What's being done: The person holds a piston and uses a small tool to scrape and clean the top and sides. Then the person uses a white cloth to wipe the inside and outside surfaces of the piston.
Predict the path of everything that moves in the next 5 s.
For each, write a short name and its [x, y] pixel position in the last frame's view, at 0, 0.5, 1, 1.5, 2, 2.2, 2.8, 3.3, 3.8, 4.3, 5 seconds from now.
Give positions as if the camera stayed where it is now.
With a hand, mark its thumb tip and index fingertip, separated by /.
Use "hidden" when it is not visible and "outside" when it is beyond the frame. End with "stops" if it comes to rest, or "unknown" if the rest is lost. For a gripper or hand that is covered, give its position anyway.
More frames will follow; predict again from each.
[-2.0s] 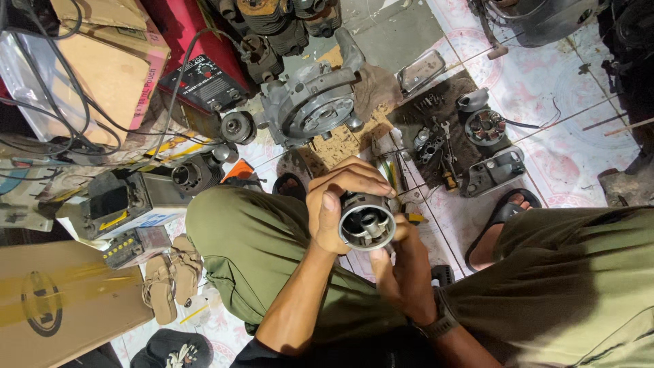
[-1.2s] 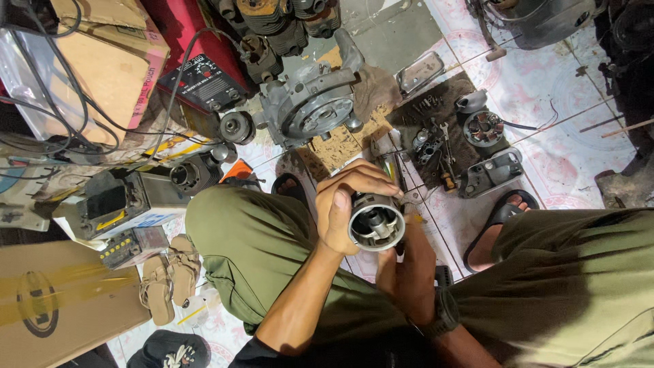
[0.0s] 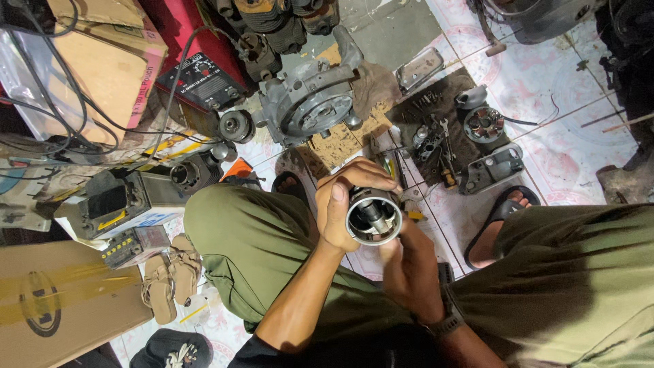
right hand: [389, 240]/[374, 229] [382, 235]/[389, 238] [382, 239]/[385, 238] [389, 236]/[386, 257] [384, 240]/[377, 241] [382, 241]/[373, 230] [391, 234]/[380, 261] [396, 250]/[393, 230] [386, 244]/[386, 261] [395, 243]/[383, 263] [392, 245]/[389, 234]

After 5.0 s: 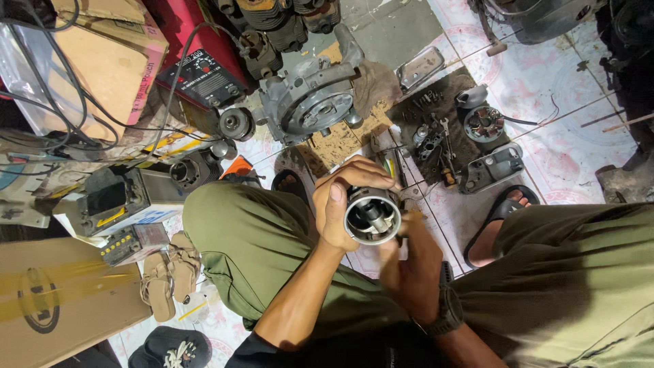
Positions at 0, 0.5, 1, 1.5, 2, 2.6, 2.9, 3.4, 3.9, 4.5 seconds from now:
right hand: [393, 242]/[390, 232] [385, 235]/[386, 235] [398, 232]/[389, 251] [399, 231]/[387, 256] [402, 230]/[386, 257] [383, 239]/[379, 235] [382, 239]/[386, 233] [397, 232]/[382, 262] [394, 236]/[384, 271] [386, 238]/[388, 234]

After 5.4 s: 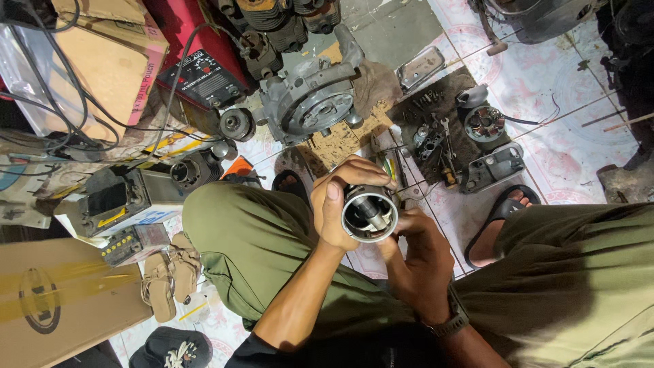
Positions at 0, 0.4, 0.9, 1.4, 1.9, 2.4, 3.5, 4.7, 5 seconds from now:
right hand: [384, 238]/[396, 226] [381, 238]/[394, 228] [379, 239]/[393, 227] [388, 235]/[383, 232] [385, 231]/[391, 232] [394, 230]/[388, 229] [385, 240]/[394, 236] [406, 232]/[394, 246] [397, 238]/[397, 226]

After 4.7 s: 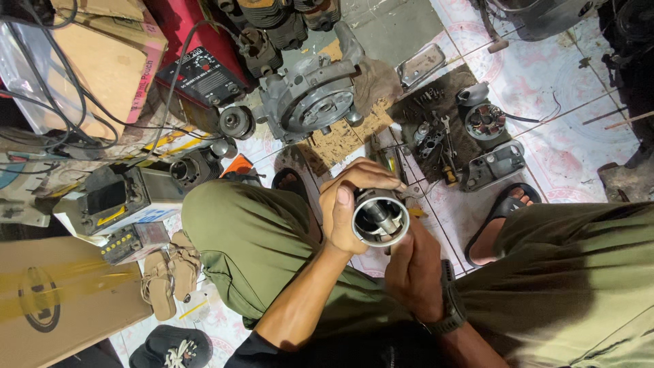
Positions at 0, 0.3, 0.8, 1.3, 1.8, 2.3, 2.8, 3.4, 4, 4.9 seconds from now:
round metal piston-like part: [381, 219] [383, 213] [383, 218] [391, 212] [389, 205] [383, 200] [378, 205] [375, 205] [370, 210] [375, 217]
left hand: [342, 190]/[393, 186] [342, 183]/[396, 180] [333, 199]/[392, 185] [344, 185]/[399, 182] [345, 179]/[399, 178] [340, 173]/[392, 174] [336, 181]/[388, 173] [335, 180]/[382, 172] [329, 184]/[379, 177] [334, 190]/[388, 184]
right hand: [407, 230]/[395, 244] [397, 236]/[397, 224] [419, 229]/[388, 219] [415, 231]/[396, 212] [406, 224]/[393, 216] [392, 225]/[403, 219] [404, 221]/[392, 223] [392, 225]/[397, 230] [398, 232]/[387, 247] [394, 239]/[387, 230]

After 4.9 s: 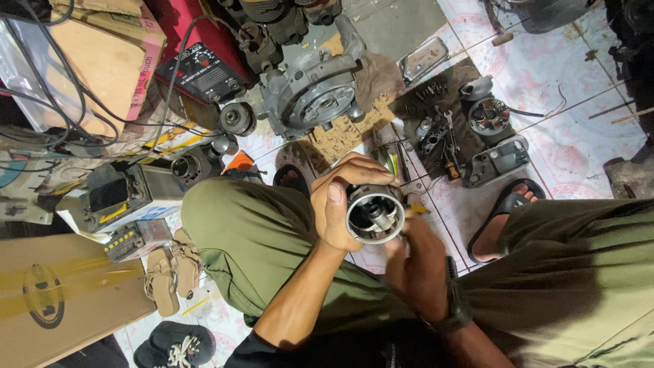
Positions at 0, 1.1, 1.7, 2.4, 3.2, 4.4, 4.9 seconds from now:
right hand: [395, 237]/[388, 228] [393, 247]/[394, 268] [396, 232]/[389, 265] [399, 240]/[382, 234] [391, 229]/[381, 219] [393, 235]/[389, 252] [397, 233]/[382, 256]

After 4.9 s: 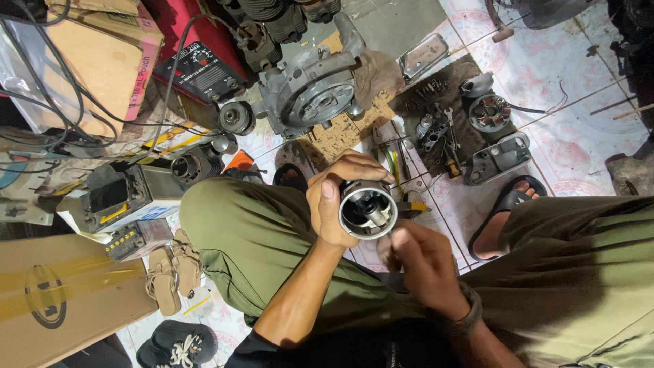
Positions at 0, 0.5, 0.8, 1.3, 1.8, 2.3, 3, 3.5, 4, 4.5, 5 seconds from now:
left hand: [326, 184]/[381, 176] [331, 183]/[385, 176] [323, 181]/[378, 174] [337, 185]/[391, 180] [330, 183]/[385, 175] [335, 183]/[389, 178] [333, 183]/[387, 176] [330, 186]/[384, 177] [335, 181]/[390, 177] [334, 177]/[387, 173] [339, 173]/[387, 169]
right hand: [397, 232]/[381, 255] [392, 233]/[390, 254] [397, 237]/[389, 224] [407, 225]/[385, 258] [400, 230]/[388, 260] [393, 232]/[389, 224] [408, 225]/[393, 261] [396, 233]/[393, 256] [393, 229]/[387, 227] [409, 225]/[394, 259] [412, 217]/[391, 248]

